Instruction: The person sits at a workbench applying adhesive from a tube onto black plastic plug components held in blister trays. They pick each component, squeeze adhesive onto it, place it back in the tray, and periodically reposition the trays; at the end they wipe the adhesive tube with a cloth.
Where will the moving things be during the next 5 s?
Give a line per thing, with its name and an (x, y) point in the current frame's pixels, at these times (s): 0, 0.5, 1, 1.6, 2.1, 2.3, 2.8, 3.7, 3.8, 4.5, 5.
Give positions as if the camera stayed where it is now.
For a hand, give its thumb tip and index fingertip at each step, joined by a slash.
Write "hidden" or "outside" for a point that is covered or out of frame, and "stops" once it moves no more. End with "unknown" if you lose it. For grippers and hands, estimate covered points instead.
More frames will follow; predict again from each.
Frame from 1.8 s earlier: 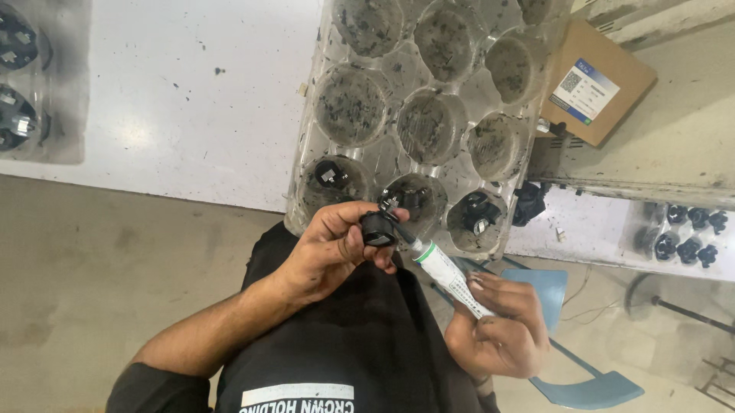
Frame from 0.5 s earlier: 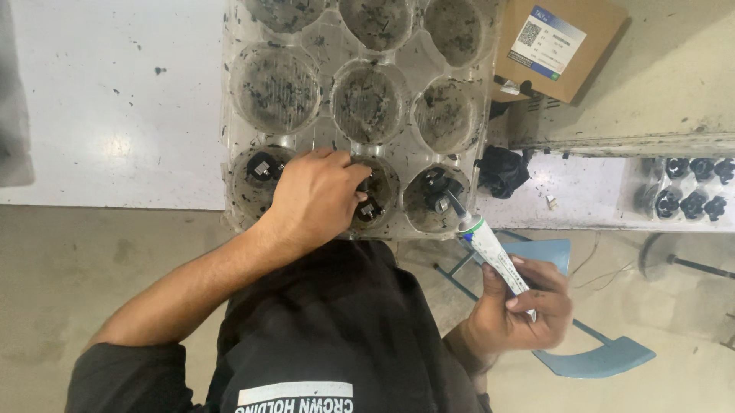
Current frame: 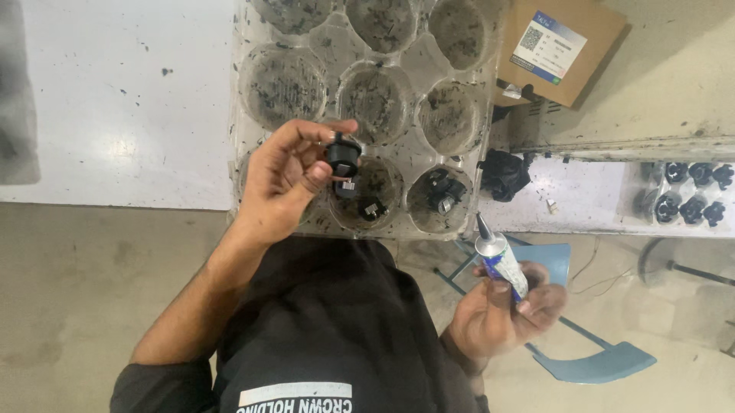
white adhesive tube: (501, 259) (430, 263) (411, 262) (407, 261) (409, 252) (419, 247) (415, 246) (496, 247) (510, 249) (499, 248) (495, 244)
black plastic plug component: (343, 155) (346, 212) (332, 206) (333, 205) (333, 195) (343, 200) (357, 209) (343, 173) (358, 171) (372, 177) (372, 177)
left hand: (338, 171)/(336, 145) (351, 235)/(347, 186) (315, 225)/(336, 179) (326, 228)/(341, 181) (332, 219)/(341, 170) (343, 223)/(352, 179) (347, 229)/(365, 192) (342, 193)/(345, 152) (359, 190)/(356, 151) (362, 200)/(354, 179) (350, 202)/(349, 174)
right hand: (500, 279)/(526, 297) (435, 271)/(466, 307) (424, 268)/(442, 307) (427, 266)/(443, 309) (434, 259)/(448, 298) (430, 252)/(453, 296) (428, 249)/(449, 297) (490, 261)/(522, 293) (504, 264)/(533, 298) (497, 261)/(524, 299) (495, 262)/(523, 286)

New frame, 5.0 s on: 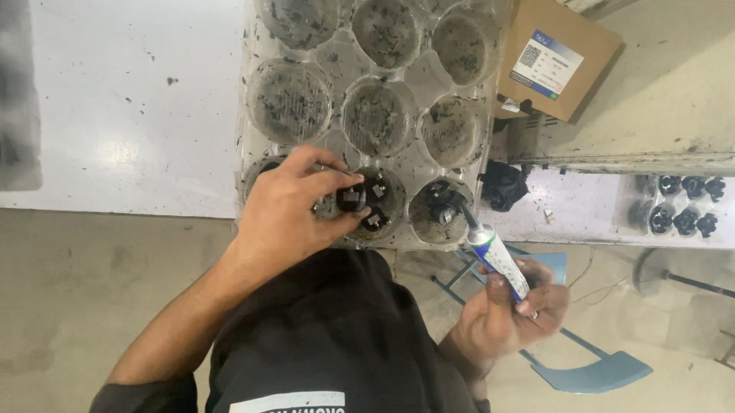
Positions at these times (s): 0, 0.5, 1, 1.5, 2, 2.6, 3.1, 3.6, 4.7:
white adhesive tube: (496, 257) (442, 262) (421, 272) (415, 280) (416, 283) (416, 282) (417, 282) (415, 287) (574, 272)
black plastic plug component: (350, 196) (353, 223) (345, 215) (349, 223) (349, 225) (348, 229) (355, 243) (353, 246) (345, 199)
left hand: (354, 214)/(353, 186) (357, 245)/(359, 188) (337, 234)/(350, 188) (341, 242)/(355, 196) (344, 243)/(358, 199) (349, 249)/(355, 206) (350, 258)/(364, 221) (342, 255)/(364, 228) (348, 216)/(342, 180)
right hand: (496, 275)/(523, 299) (438, 273)/(480, 306) (424, 274)/(460, 314) (438, 284)/(456, 326) (436, 287)/(455, 330) (427, 287)/(450, 328) (429, 284)/(449, 334) (432, 292)/(452, 337) (569, 285)/(592, 320)

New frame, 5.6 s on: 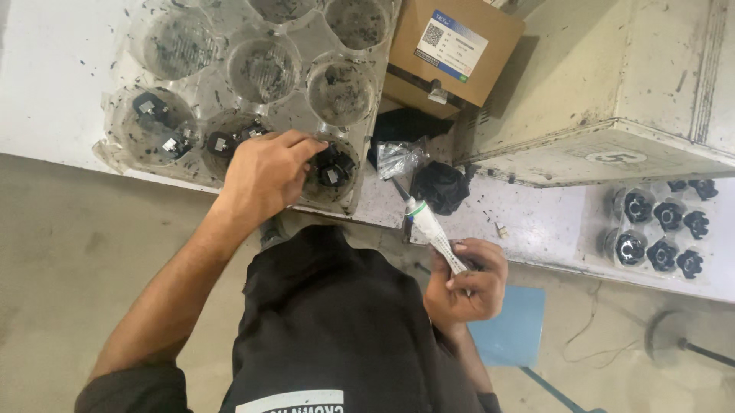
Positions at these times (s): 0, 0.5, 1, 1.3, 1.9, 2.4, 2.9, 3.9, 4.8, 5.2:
white adhesive tube: (431, 231) (428, 227) (435, 226) (420, 242) (414, 261) (407, 258) (412, 256) (429, 255) (456, 261) (477, 252)
black plastic plug component: (326, 154) (335, 156) (243, 182) (328, 225) (345, 213) (343, 214) (347, 210) (373, 223) (349, 196) (306, 154)
left hand: (305, 167)/(321, 145) (326, 159)/(344, 141) (254, 202)/(220, 177) (336, 248)/(325, 198) (350, 231)/(349, 192) (335, 232)/(350, 192) (343, 230)/(356, 188) (367, 240)/(376, 206) (349, 210)/(346, 176) (300, 167)/(303, 139)
right hand: (432, 245)/(456, 279) (433, 244)/(463, 269) (436, 243)/(470, 252) (425, 250)/(462, 272) (420, 263)/(455, 297) (429, 258)/(454, 294) (436, 256)/(458, 294) (447, 254)/(471, 290) (459, 261)/(496, 296) (478, 260)/(507, 293)

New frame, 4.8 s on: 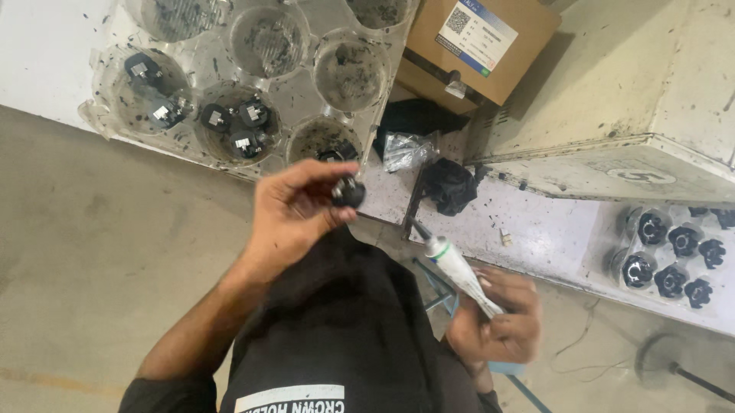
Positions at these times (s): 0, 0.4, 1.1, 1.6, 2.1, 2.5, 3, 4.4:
white adhesive tube: (456, 271) (480, 264) (477, 259) (474, 254) (494, 238) (430, 258) (428, 245) (431, 236)
black plastic plug component: (349, 192) (309, 141) (310, 139) stops
black plastic plug component: (331, 158) (331, 158) (331, 158) (332, 163) (296, 183) (356, 201) (362, 188) (365, 178)
left hand: (348, 206)/(349, 169) (302, 154)/(308, 124) (302, 157)/(307, 128) (340, 176)/(324, 160) (311, 200)/(275, 175) (365, 217)/(359, 184) (357, 208)/(367, 167) (371, 203)/(376, 158)
right hand: (459, 272)/(494, 314) (479, 273)/(506, 311) (478, 271)/(505, 308) (478, 265)/(503, 302) (491, 256)/(517, 273) (438, 260)/(478, 293) (439, 250)/(472, 286) (451, 241)/(476, 281)

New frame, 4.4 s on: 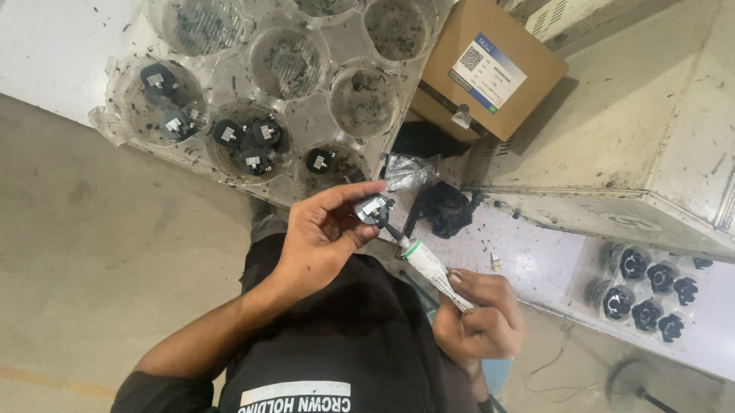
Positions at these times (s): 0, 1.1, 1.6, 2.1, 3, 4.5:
white adhesive tube: (430, 268) (444, 266) (496, 256) (477, 252) (472, 257) (434, 287)
black plastic plug component: (371, 209) (391, 225) (302, 177) (320, 193) hidden hidden
black plastic plug component: (355, 174) (355, 174) (355, 174) (355, 174) hidden (368, 225)
left hand: (373, 231)/(382, 188) (379, 232)/(397, 209) (310, 192)/(302, 160) (333, 204)/(305, 188) (354, 184)/(356, 174) (367, 244)/(369, 195)
right hand: (448, 274)/(470, 317) (461, 276)/(480, 315) (495, 264)/(523, 307) (478, 262)/(506, 303) (470, 269)/(497, 310) (433, 299)/(462, 337)

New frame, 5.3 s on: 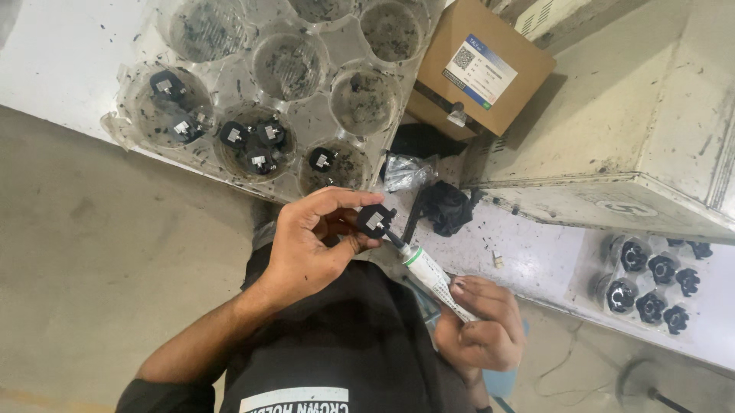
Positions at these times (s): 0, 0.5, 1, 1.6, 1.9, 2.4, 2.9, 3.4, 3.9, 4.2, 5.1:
white adhesive tube: (432, 276) (433, 275) (432, 276) (441, 275) (442, 273) (442, 267) (483, 261) (486, 266) (495, 293) (486, 324) (518, 389)
black plastic plug component: (374, 220) (374, 220) (372, 218) (390, 237) (389, 234) (383, 229) (349, 171) (346, 175) (353, 180) (353, 180) hidden
left hand: (366, 235)/(380, 202) (365, 238)/(381, 200) (367, 238)/(379, 200) (383, 252)/(393, 218) (382, 249)/(395, 219) (371, 238)/(386, 211) (351, 182)/(346, 155) (350, 189)/(341, 165) (373, 202)/(364, 176) (425, 273)/(430, 256) (430, 209)/(436, 203)
right hand: (452, 282)/(471, 325) (448, 280)/(473, 324) (449, 283)/(472, 324) (453, 280)/(475, 325) (453, 276)/(476, 321) (455, 275)/(482, 314) (487, 270)/(509, 310) (492, 277)/(512, 316) (498, 306)/(515, 346) (485, 336)/(495, 377) (516, 397)/outside

